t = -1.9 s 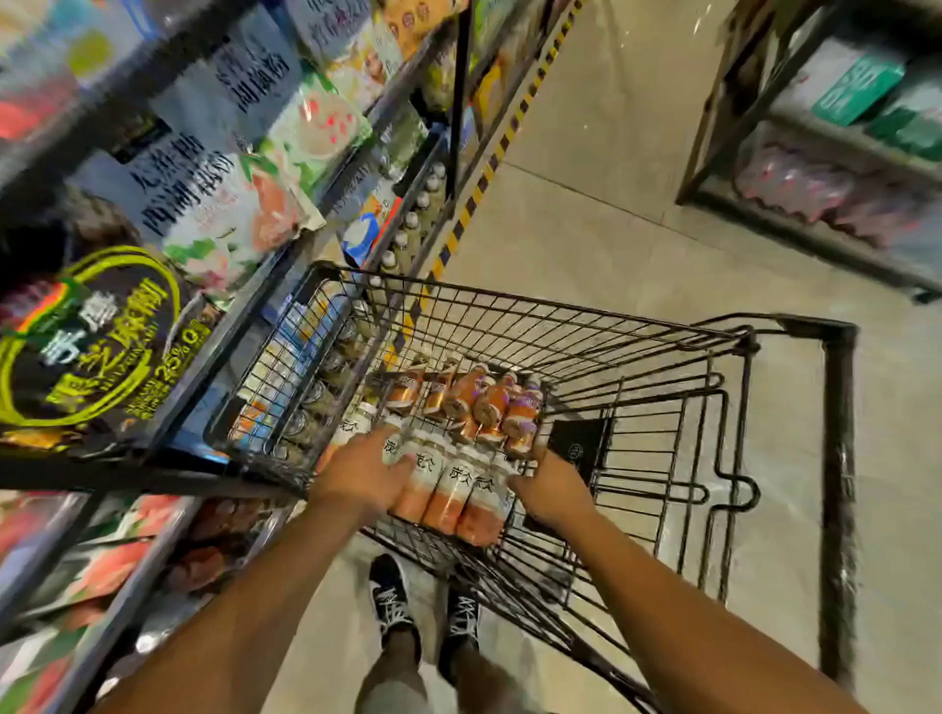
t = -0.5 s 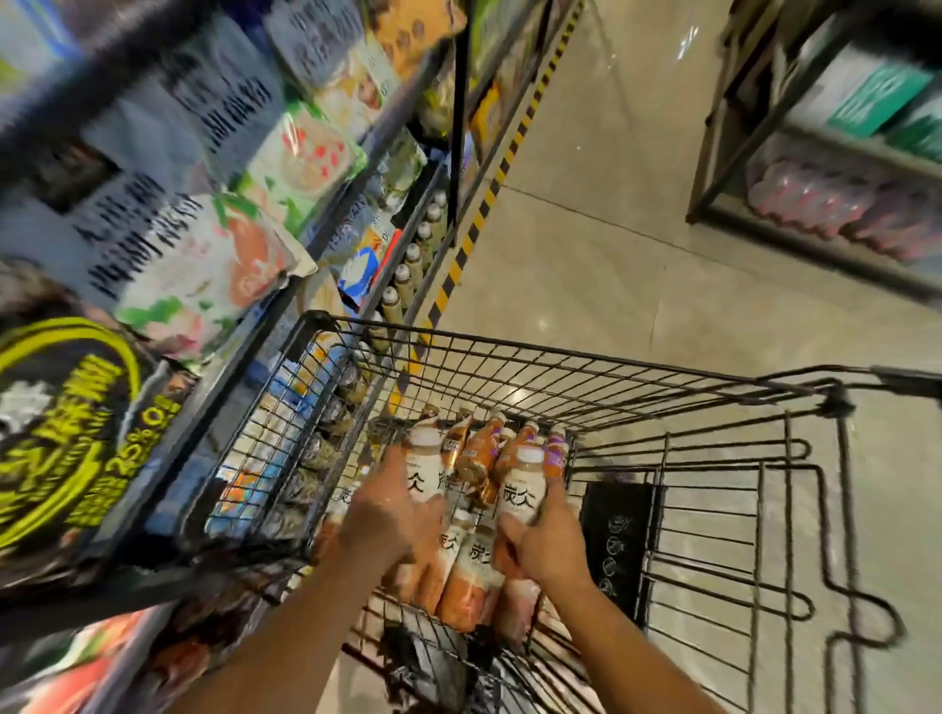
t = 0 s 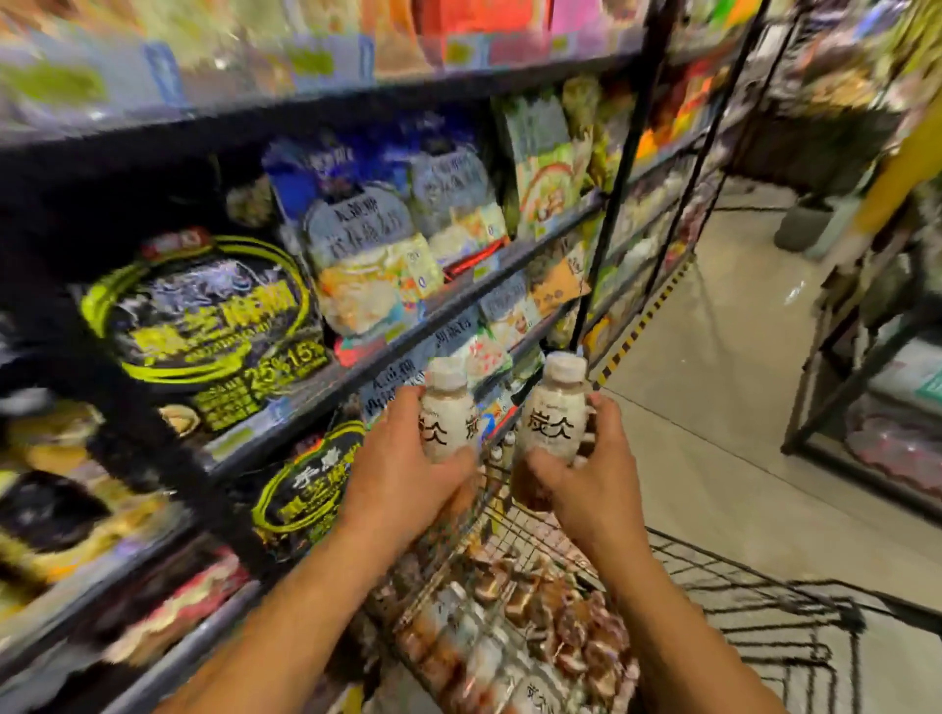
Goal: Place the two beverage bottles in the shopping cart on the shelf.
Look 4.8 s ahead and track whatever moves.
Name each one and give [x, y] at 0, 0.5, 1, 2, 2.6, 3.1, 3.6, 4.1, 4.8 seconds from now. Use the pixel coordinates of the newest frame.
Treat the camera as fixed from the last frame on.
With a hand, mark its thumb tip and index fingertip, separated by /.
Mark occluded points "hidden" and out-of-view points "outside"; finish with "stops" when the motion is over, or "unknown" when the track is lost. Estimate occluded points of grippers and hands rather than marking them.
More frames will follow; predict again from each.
right hand: [529, 451]/[569, 402] outside unknown

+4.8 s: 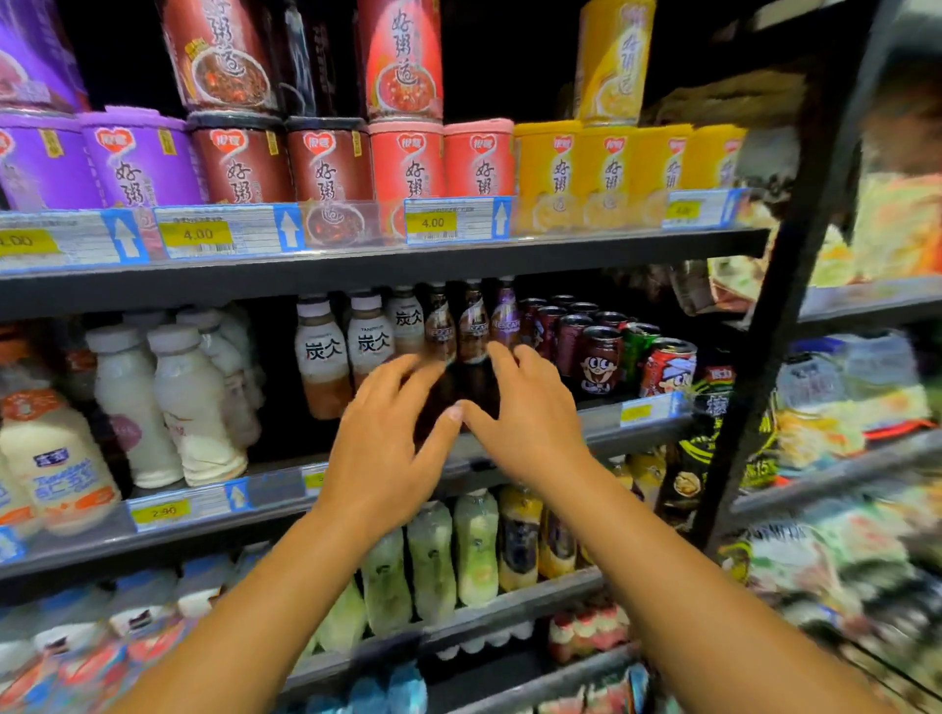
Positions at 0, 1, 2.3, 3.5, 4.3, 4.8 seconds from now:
white and orange coffee bottle: hidden outside outside outside [443, 421] [330, 378]
white and orange coffee bottle: hidden outside outside outside [578, 422] [426, 371]
left hand: [454, 405]/[441, 365] outside outside outside [474, 402]/[445, 373] [327, 339]/[311, 372]
right hand: [455, 398]/[490, 346] outside outside outside [554, 430]/[571, 408] [406, 358]/[438, 361]

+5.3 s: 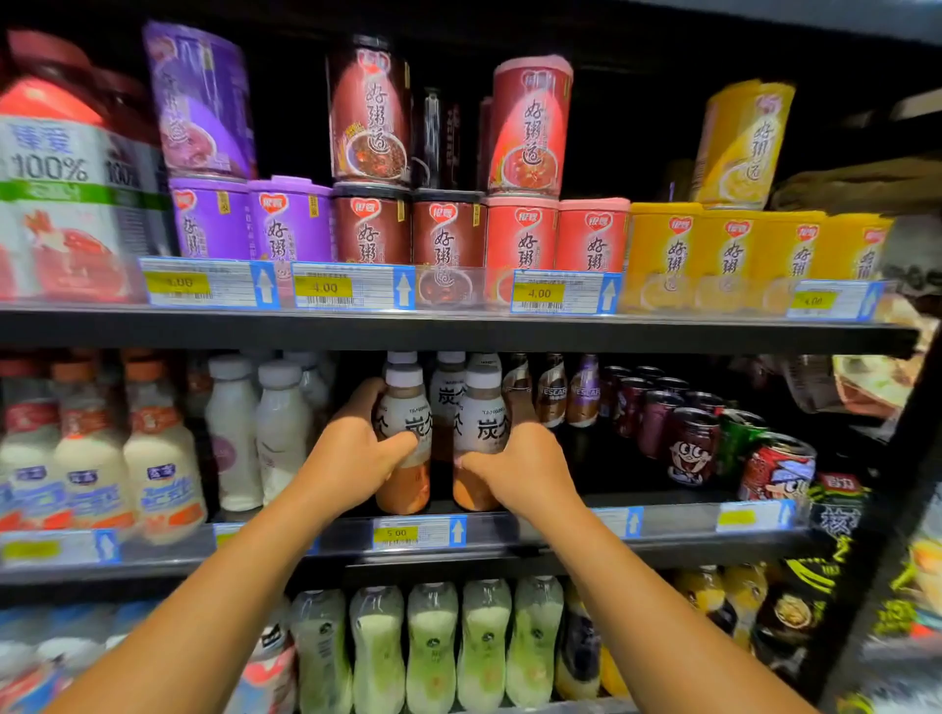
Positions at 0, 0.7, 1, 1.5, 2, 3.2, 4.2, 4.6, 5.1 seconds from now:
white and orange coffee bottle: [480, 436] [481, 441] [504, 416] [497, 405] [495, 405] hidden hidden hidden hidden
left hand: [409, 436]/[395, 389] [419, 448]/[381, 431] [394, 446]/[381, 409] [391, 443]/[375, 395] [390, 447]/[380, 400] outside outside outside outside
right hand: [459, 457]/[489, 469] [469, 466]/[493, 464] [491, 438]/[524, 388] [483, 420]/[513, 384] [481, 420]/[508, 386] outside outside outside outside

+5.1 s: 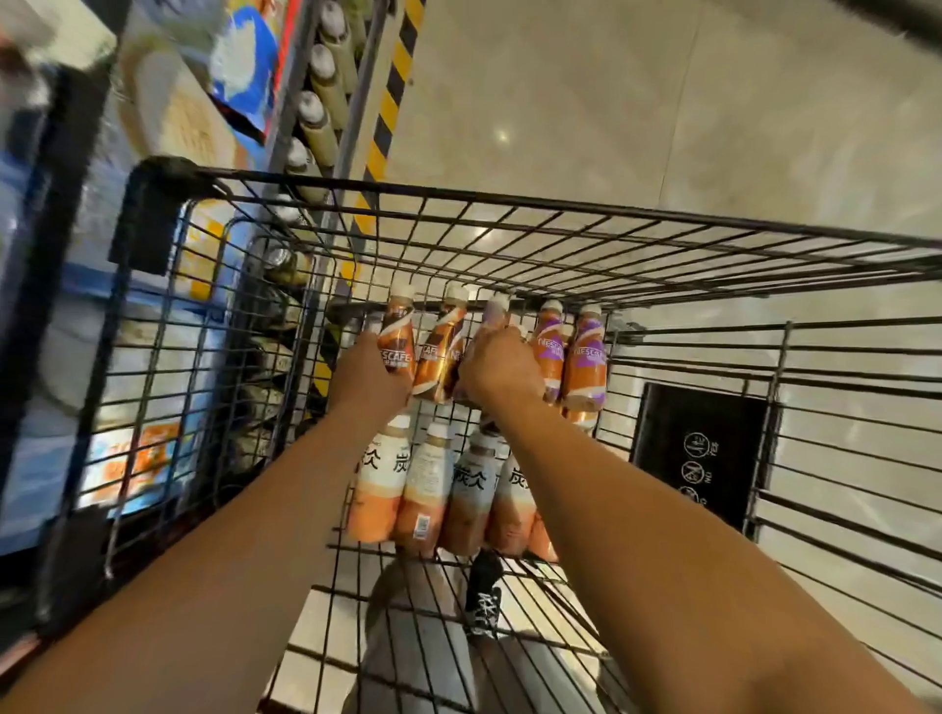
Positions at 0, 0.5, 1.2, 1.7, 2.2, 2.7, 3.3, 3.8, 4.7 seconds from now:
brown Nescafe bottle: [395, 342] [345, 385] hidden hidden hidden hidden hidden hidden hidden
purple and brown Nescafe bottle: [487, 336] [451, 393] hidden hidden hidden hidden hidden hidden hidden
left hand: [406, 373]/[388, 352] [376, 420]/[342, 381] unknown
right hand: [469, 364]/[503, 339] [452, 406]/[474, 401] unknown

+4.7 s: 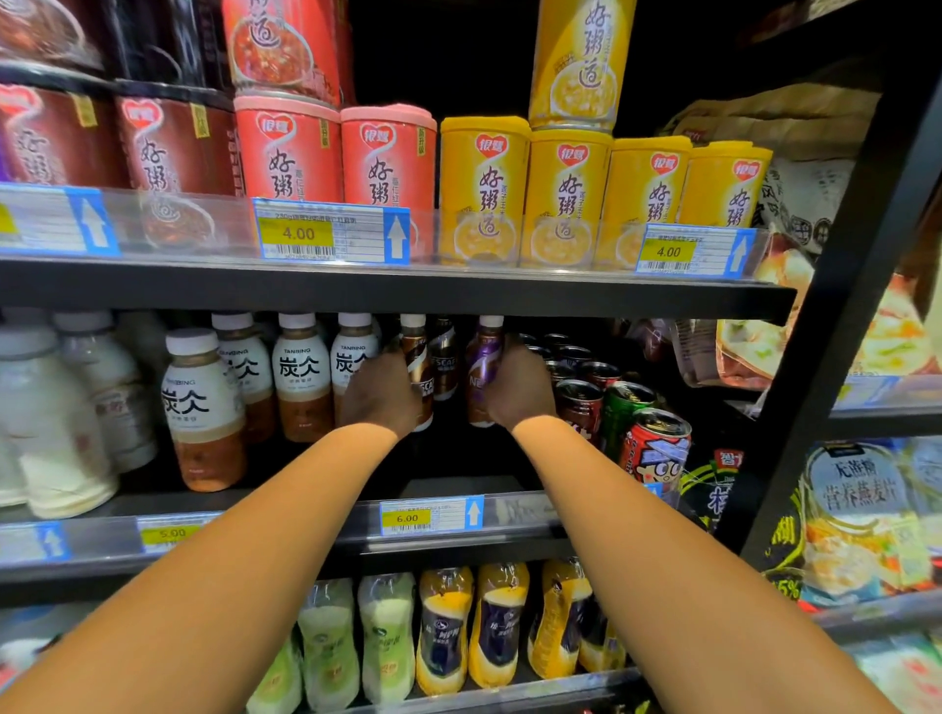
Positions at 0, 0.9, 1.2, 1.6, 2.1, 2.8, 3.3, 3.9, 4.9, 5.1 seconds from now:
brown Nescafe bottle: [414, 372] [410, 372] [410, 372] [409, 374] [408, 344] stops
left hand: [415, 384]/[405, 371] [410, 386]/[397, 366] [412, 387]/[397, 365] [418, 373]/[403, 368] [412, 418]/[421, 423] outside outside outside outside outside
right hand: [488, 378]/[493, 365] [482, 384]/[501, 357] [491, 390]/[503, 361] [491, 381]/[508, 350] [502, 389]/[519, 368] outside outside outside outside outside

